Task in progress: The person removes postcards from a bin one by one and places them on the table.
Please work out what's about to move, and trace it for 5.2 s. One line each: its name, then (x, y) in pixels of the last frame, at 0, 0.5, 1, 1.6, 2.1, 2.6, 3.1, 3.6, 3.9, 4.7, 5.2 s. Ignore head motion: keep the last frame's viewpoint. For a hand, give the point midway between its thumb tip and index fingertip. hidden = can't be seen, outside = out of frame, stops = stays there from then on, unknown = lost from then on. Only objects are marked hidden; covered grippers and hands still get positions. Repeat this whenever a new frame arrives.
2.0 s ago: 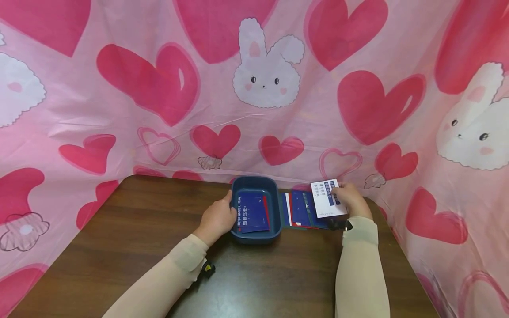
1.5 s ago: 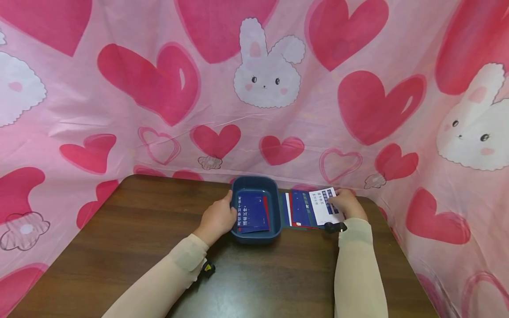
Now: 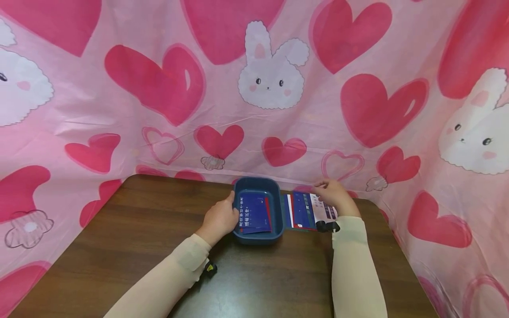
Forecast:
blue postcard with crescent moon: (254, 214) (254, 214) (254, 214) (252, 214) (256, 209) (270, 194) (300, 183) (323, 187) (335, 194) (333, 210) (330, 212)
right hand: (314, 190) (274, 189) (258, 201) (254, 205) (259, 194) (275, 183) (306, 176) (332, 176) (343, 184) (338, 203) (338, 208)

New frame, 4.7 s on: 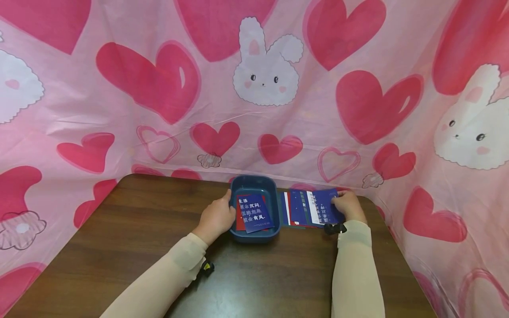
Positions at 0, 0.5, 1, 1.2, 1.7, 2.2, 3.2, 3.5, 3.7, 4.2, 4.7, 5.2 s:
blue postcard with large white text: (256, 213) (256, 213) (256, 213) (256, 213) (256, 213) (256, 213) (251, 210) (254, 202) (257, 196) (292, 183) (324, 191) (329, 202)
right hand: (335, 201) (335, 206) (333, 198) (324, 188) (292, 182) (255, 189) (255, 198) (256, 189) (262, 185) (300, 172) (333, 180) (338, 194)

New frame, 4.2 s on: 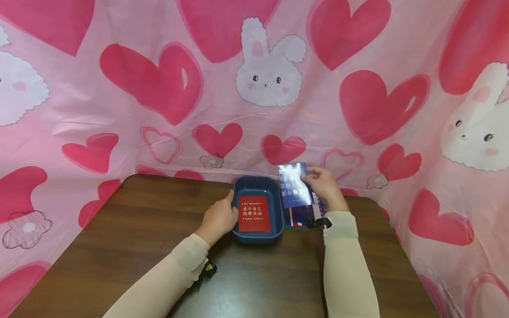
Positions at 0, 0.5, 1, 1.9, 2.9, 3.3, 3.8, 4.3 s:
blue postcard with large white text: (296, 185) (328, 192) (332, 203) (328, 210) (324, 212) stops
right hand: (303, 173) (336, 181) (342, 195) (338, 206) (291, 185) (265, 187) (254, 199) (253, 203)

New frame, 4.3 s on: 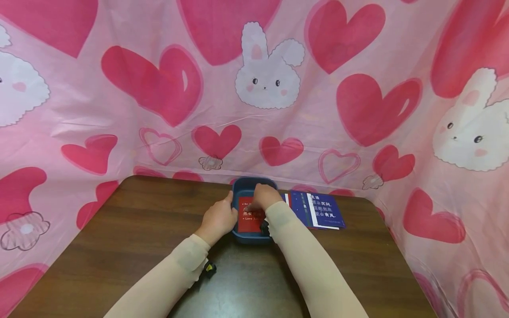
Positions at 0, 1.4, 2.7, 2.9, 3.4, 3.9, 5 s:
red Be Yourself postcard: (251, 215) (255, 209) (314, 187) (327, 191) (333, 204) (331, 207) (326, 210)
right hand: (252, 204) (256, 192) (321, 174) (333, 180) (338, 193) (338, 198) (332, 193)

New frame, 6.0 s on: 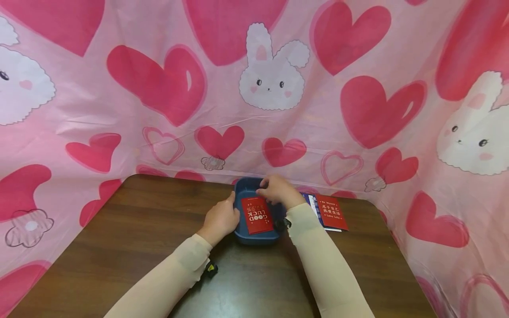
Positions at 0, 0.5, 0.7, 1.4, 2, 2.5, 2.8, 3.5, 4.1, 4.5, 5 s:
red GOOD LUCK postcard: (258, 215) (254, 216) (255, 216) (261, 202) (296, 188) (319, 188) (331, 194) (333, 208) stops
right hand: (259, 191) (252, 203) (252, 203) (261, 189) (301, 177) (328, 176) (341, 183) (343, 204) (343, 207) (341, 198) (297, 185)

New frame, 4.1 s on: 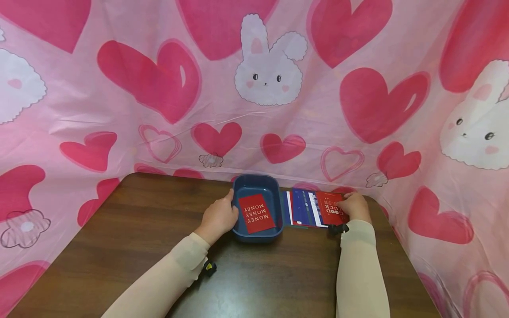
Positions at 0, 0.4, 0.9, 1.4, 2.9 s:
right hand: (344, 204) (341, 194) (296, 182) (267, 184) (255, 191)

